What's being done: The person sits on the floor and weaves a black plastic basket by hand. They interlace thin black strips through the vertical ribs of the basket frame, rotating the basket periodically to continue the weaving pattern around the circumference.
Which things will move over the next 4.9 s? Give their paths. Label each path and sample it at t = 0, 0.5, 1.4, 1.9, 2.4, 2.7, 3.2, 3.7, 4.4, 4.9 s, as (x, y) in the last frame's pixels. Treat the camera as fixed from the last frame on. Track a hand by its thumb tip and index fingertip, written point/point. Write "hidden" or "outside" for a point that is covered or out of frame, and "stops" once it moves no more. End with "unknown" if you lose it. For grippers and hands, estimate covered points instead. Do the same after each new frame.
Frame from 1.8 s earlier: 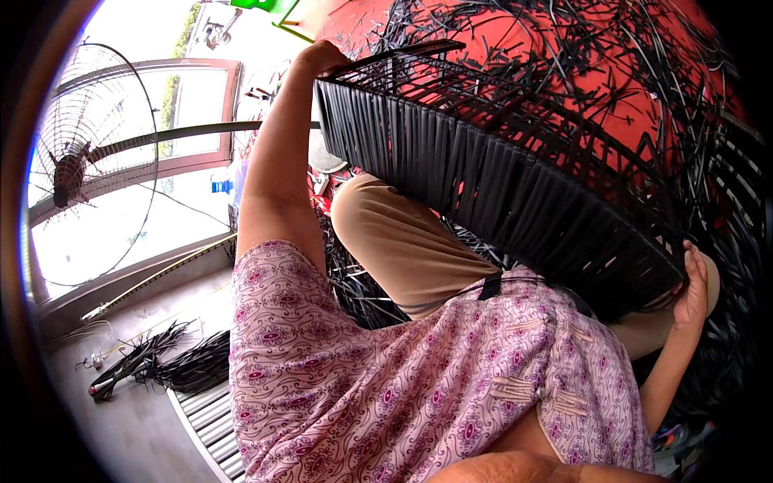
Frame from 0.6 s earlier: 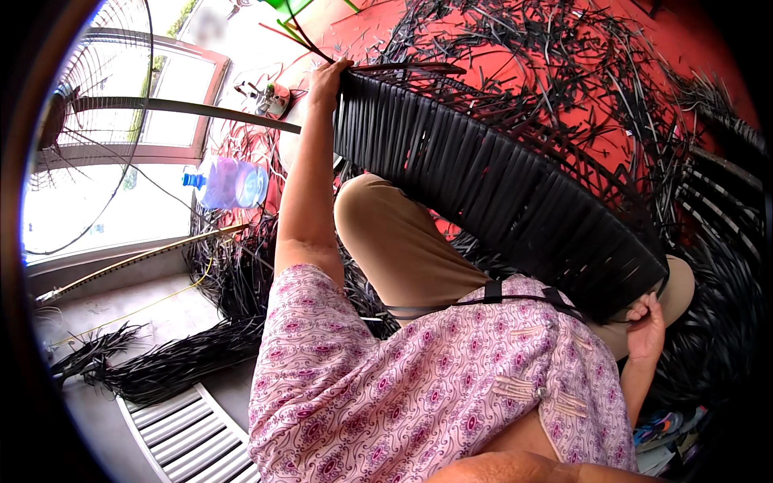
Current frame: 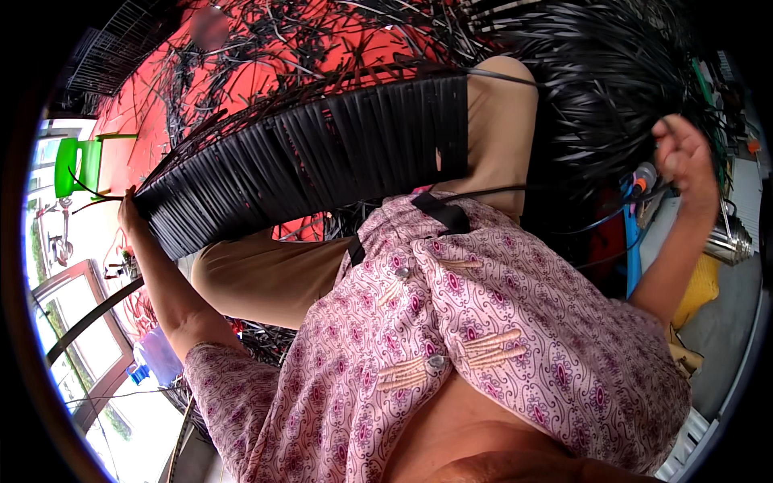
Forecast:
black woven basket frame: (308, 151) (306, 151) (303, 163) (294, 159) (255, 174) (250, 178) (284, 158) (292, 149) (254, 170) (260, 163)
thin black plastic strip: (106, 197) (100, 201) (105, 211) (123, 216) (124, 200) (119, 208) (125, 208) (129, 196) (107, 181) hidden
left hand: (126, 189)/(133, 183) (122, 194)/(130, 188) (125, 201)/(132, 197) (108, 222)/(110, 220) (132, 188)/(141, 184) (127, 195)/(136, 187) (109, 222)/(113, 212) (112, 206)/(122, 193) (126, 183)/(128, 186) (143, 179)/(146, 176)
right hand: (692, 142)/(669, 111) outside (487, 95)/(469, 73) (495, 84)/(483, 75) (494, 78)/(485, 77) (495, 78)/(480, 69) (491, 78)/(477, 71) (495, 78)/(484, 69) (491, 70)/(487, 63) (492, 76)/(476, 60)

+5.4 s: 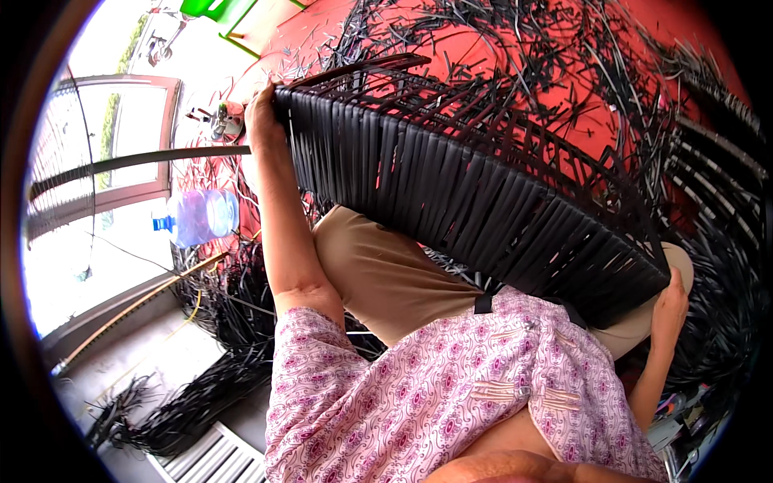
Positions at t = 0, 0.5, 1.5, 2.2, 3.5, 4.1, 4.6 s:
black woven basket frame: (471, 187) (489, 190) (492, 193) (479, 201) (489, 202) (519, 216) (566, 250)
left hand: (269, 83)/(274, 81) (268, 88)/(280, 81) (288, 72)/(289, 69) (258, 80)/(261, 80) (255, 90)/(239, 107) (637, 260)/(652, 234) (675, 241)/(680, 221)
right hand: (671, 289)/(673, 266) (669, 299)/(672, 271) (668, 297)/(671, 270) (672, 283)/(672, 257) (661, 277)/(664, 261) (656, 268)/(650, 260) (671, 263)/(665, 242)

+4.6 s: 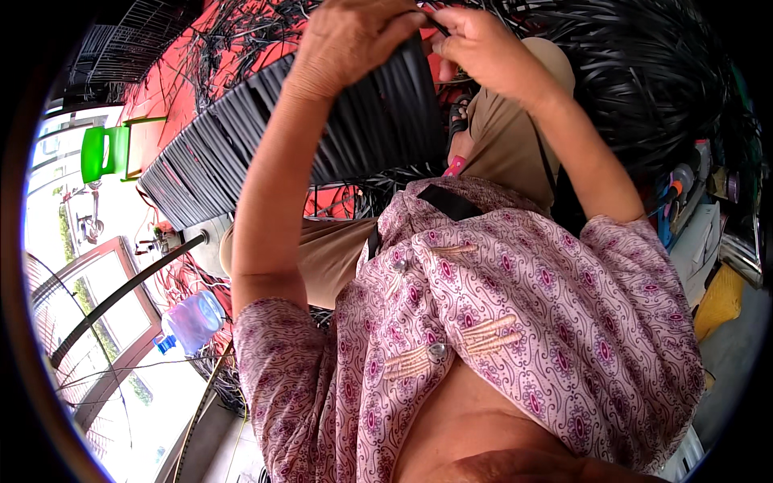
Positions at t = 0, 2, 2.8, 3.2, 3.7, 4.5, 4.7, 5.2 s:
black woven basket frame: (308, 127) (204, 83) (292, 128) (286, 149) (275, 145) (264, 150) (264, 150) (292, 148)
right hand: (436, 41)/(421, 37) outside (475, 26)/(448, 6) (481, 42)/(461, 30) (487, 45)/(459, 25) (467, 43)/(469, 30) (465, 42)/(467, 29) (453, 43)/(455, 25)

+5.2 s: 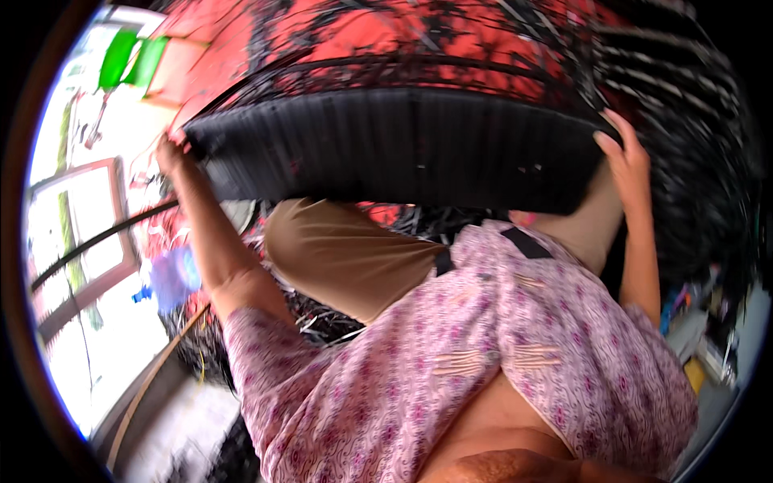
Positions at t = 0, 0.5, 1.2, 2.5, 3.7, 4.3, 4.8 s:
black woven basket frame: (405, 139) (450, 135) (470, 139) (479, 149) (475, 142) (469, 124) (478, 121)
left hand: (171, 124)/(176, 124) (257, 34)/(267, 20) (538, 101)/(535, 90) (550, 131)/(544, 104) (588, 142)/(597, 119) (605, 111)/(611, 84) (553, 95)/(551, 66)
right hand: (608, 138)/(612, 118) (630, 155)/(631, 147) (619, 141)/(621, 137) (592, 148)/(601, 128) (592, 148)/(608, 133) (608, 114)/(619, 104) (585, 102)/(597, 79)

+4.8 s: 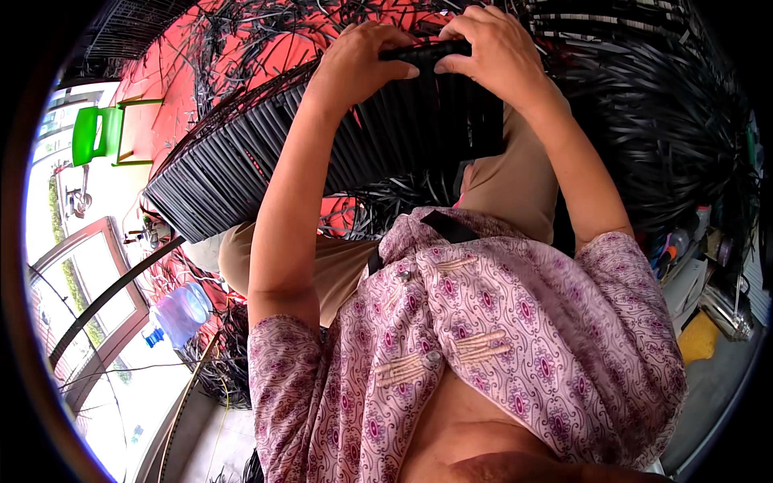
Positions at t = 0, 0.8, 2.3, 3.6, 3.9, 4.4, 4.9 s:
black woven basket frame: (338, 133) (329, 140) (308, 144) (302, 153) (299, 155) (292, 151) (289, 149)
left hand: (410, 71)/(403, 41) (412, 67)/(406, 38) (343, 91)/(335, 62) (309, 102)/(303, 76) (310, 100)/(298, 79) (276, 114)/(267, 91) (279, 111)/(269, 91)
right hand: (445, 63)/(450, 32) (446, 61)/(444, 35) (369, 79)/(375, 53) (323, 95)/(331, 65) (322, 92)/(319, 62) (297, 103)/(297, 79) (294, 104)/(293, 80)

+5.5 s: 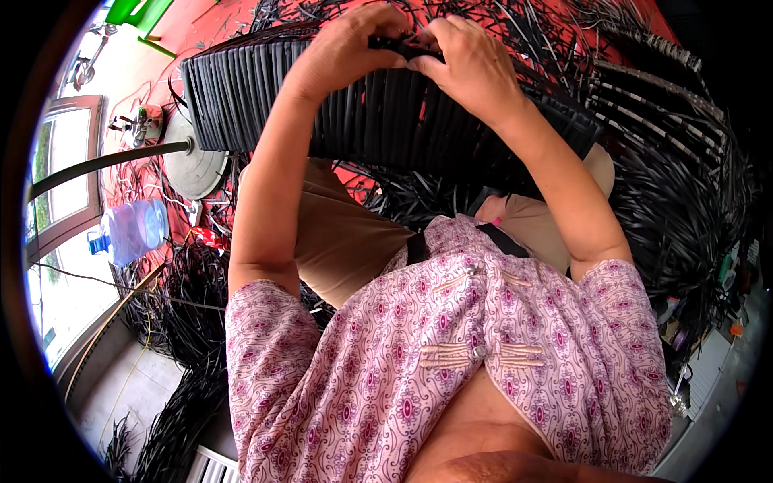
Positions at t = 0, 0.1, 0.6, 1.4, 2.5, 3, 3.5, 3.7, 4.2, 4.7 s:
black woven basket frame: (389, 106) (388, 107) (383, 104) (370, 102) (368, 102) (378, 102) stops
left hand: (401, 58)/(401, 25) (376, 55)/(375, 28) (379, 57)/(374, 33) (370, 41)/(379, 34) (378, 26)/(374, 24) (381, 22)/(381, 22) (380, 22)/(380, 23) (384, 17)/(385, 21) (387, 25)/(391, 24) (391, 22)/(395, 23)
right hand: (417, 62)/(432, 43) (402, 60)/(421, 41) (389, 64)/(402, 35) (401, 55)/(406, 39) (405, 34)/(418, 38) (397, 45)/(410, 36) (393, 38)/(408, 36) (396, 32)/(404, 36) (397, 39)/(407, 39) (391, 58)/(404, 46)

